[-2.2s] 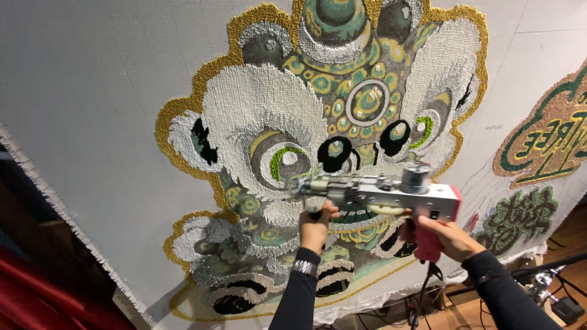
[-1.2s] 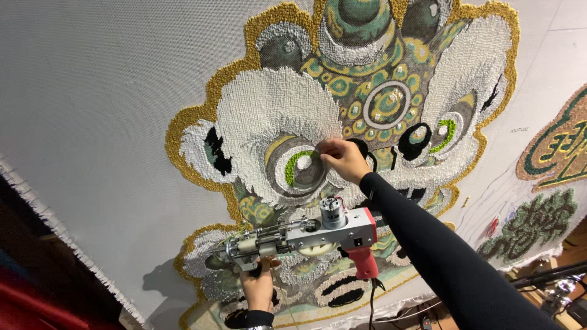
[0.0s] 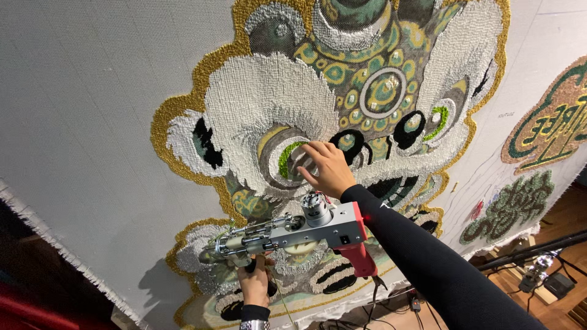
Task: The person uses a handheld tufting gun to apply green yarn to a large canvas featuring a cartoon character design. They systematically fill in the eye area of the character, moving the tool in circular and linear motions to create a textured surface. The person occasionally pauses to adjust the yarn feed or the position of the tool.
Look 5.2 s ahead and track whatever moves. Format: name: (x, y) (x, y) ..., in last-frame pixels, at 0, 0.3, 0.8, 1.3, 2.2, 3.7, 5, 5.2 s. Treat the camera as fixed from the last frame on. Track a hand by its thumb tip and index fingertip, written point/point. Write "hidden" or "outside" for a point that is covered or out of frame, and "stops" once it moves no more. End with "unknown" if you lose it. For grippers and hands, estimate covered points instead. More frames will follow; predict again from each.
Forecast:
tufting gun with red handle: (303, 235) (301, 235) (296, 232) (308, 231) (412, 255) (243, 176) (296, 228) (334, 216)
green yarn strand: (280, 298) (281, 303) (279, 302) (287, 306) (359, 323) (328, 288) hidden hidden
left hand: (260, 257)/(265, 254) (259, 256)/(268, 255) (258, 255)/(265, 253) (262, 254)/(267, 253) (355, 276)/(348, 271) (221, 225)/(229, 221) (250, 253)/(253, 255) (274, 239)/(280, 240)
right hand: (300, 169)/(304, 146) (297, 171)/(303, 144) (302, 176)/(299, 148) (358, 192)/(333, 202) (445, 288)/(443, 302) (487, 281)/(498, 285) (444, 223)/(417, 201) (451, 280)/(398, 256)

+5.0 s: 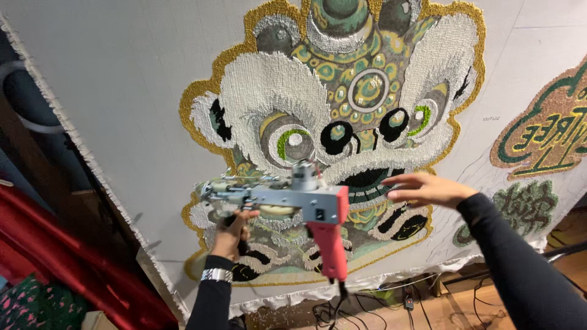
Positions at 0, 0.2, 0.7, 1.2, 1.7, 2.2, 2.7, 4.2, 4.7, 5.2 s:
tufting gun with red handle: (284, 199) (316, 191) (367, 209) (391, 230) (379, 248) (376, 262) (379, 254) (383, 228) (385, 203) (378, 179)
green yarn strand: hidden hidden (318, 271) (325, 194) (331, 200) (302, 232) (329, 296) (326, 270) (319, 250) (325, 225)
left hand: (246, 212)/(248, 216) (264, 202)/(270, 205) (310, 212)/(308, 217) (302, 224)/(310, 213) (342, 183)/(345, 183) (344, 201)/(352, 200) (316, 248)/(325, 246) (306, 218)/(325, 222) (330, 193)/(326, 197) (330, 176)/(326, 185)
right hand: (395, 198)/(384, 185) (382, 232)/(355, 220) (396, 234)/(387, 240) (426, 254)/(409, 261) (415, 268)/(403, 274) (415, 281)/(399, 290) (416, 282)/(400, 286) (414, 261)/(400, 264) (399, 238)/(398, 249) (385, 213)/(387, 219)

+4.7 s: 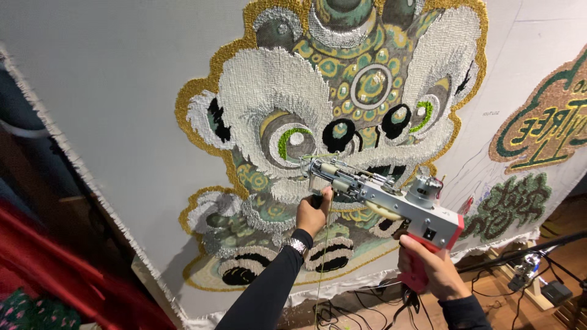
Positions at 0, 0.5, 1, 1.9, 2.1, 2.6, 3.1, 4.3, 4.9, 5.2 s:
tufting gun with red handle: (390, 201) (381, 176) (375, 170) (348, 160) (349, 160) (346, 160) (345, 158) (347, 159) (345, 160) (362, 160)
green yarn strand: (324, 252) (327, 226) (324, 221) (313, 217) (310, 214) (308, 215) (303, 212) (302, 211) (301, 209) (314, 214)
left hand: (331, 192)/(327, 196) (330, 175)/(326, 184) (328, 167)/(329, 171) (313, 154)/(311, 165) (306, 151)/(310, 161) (309, 152)/(311, 157) (310, 152)/(310, 153) (307, 151)/(310, 156) (311, 150)/(314, 159) (326, 159)/(329, 171)
right hand: (407, 237)/(405, 247) (391, 212)/(393, 218) (384, 204)/(385, 206) (357, 190)/(363, 178) (357, 187)/(364, 177) (359, 185)/(367, 177) (365, 189)/(369, 175) (373, 181)/(370, 157) (372, 181)/(366, 154) (392, 185)/(390, 157)

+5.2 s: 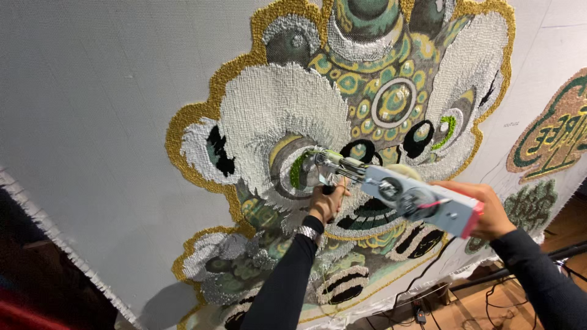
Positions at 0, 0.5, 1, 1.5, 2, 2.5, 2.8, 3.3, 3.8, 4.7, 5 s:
tufting gun with red handle: (390, 186) (444, 190) (437, 200) (428, 224) (424, 230) (419, 239) (414, 248) (413, 250) (413, 252) (403, 251) (405, 249)
green yarn strand: (339, 253) (366, 263) (366, 270) (362, 285) (357, 289) (354, 289) (360, 281) (360, 287) (363, 289) (349, 309) (344, 309)
left hand: (343, 183)/(346, 196) (373, 192)/(366, 207) (367, 205)/(366, 193) (362, 230)/(362, 231) (350, 246)/(355, 245) (353, 245)/(348, 249) (318, 216)/(318, 204) (320, 213)/(322, 208) (313, 210)/(316, 208) (354, 258)/(350, 262) (347, 263)/(344, 263)
right hand: (436, 219)/(431, 186) (475, 233)/(471, 223) (466, 247)/(457, 250) (459, 272)/(460, 281) (454, 279)/(454, 284) (446, 281)/(439, 283) (444, 295)/(429, 287) (442, 296)/(429, 287) (444, 302)/(429, 294) (438, 291)/(422, 290) (439, 290)/(423, 290)

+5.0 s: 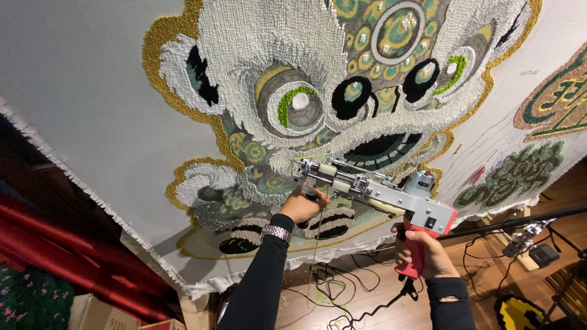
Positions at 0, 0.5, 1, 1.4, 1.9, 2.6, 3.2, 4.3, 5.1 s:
tufting gun with red handle: (385, 194) (386, 192) (376, 177) (374, 174) (369, 169) (347, 162) (333, 166) (332, 164) (363, 165)
green yarn strand: (317, 243) (319, 240) (313, 237) (308, 235) (307, 232) (309, 220) (306, 217) (305, 212) (304, 229)
left hand: (326, 203)/(324, 203) (332, 195)/(327, 199) (319, 178)/(312, 188) (318, 174)/(310, 185) (314, 170)/(304, 184) (299, 161)/(290, 172) (283, 154)/(275, 159) (285, 148)/(278, 160) (322, 165)/(323, 164)
right hand: (409, 233)/(395, 232) (407, 231)/(395, 228) (391, 216)/(386, 214) (387, 212)/(382, 210) (381, 206)/(378, 206) (354, 201)/(356, 201) (329, 206)/(332, 209) (328, 204)/(331, 211) (375, 207)/(375, 214)

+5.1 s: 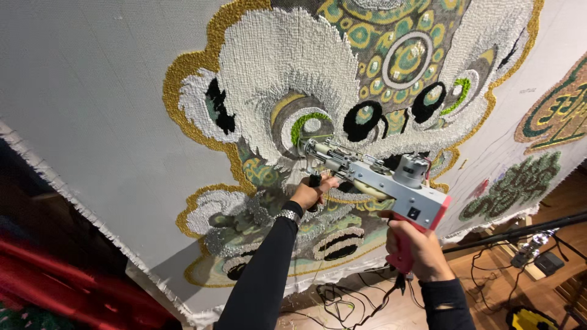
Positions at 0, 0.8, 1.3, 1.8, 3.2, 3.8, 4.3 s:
tufting gun with red handle: (376, 181) (389, 187) (383, 183) (365, 181) (349, 183) (347, 182) (363, 182)
green yarn strand: (321, 248) (327, 255) (321, 252) (319, 246) (315, 237) (316, 235) (321, 241)
left hand: (334, 182)/(333, 180) (336, 190)/(338, 190) (334, 188)/(333, 189) (325, 182)/(326, 182) (314, 172)/(314, 175) (312, 167)/(315, 174) (326, 177)/(322, 168)
right hand: (394, 223)/(394, 230) (406, 230)/(394, 227) (402, 224)/(401, 229) (380, 224)/(371, 218) (354, 221)/(355, 219) (353, 223)/(354, 217) (376, 226)/(372, 218)

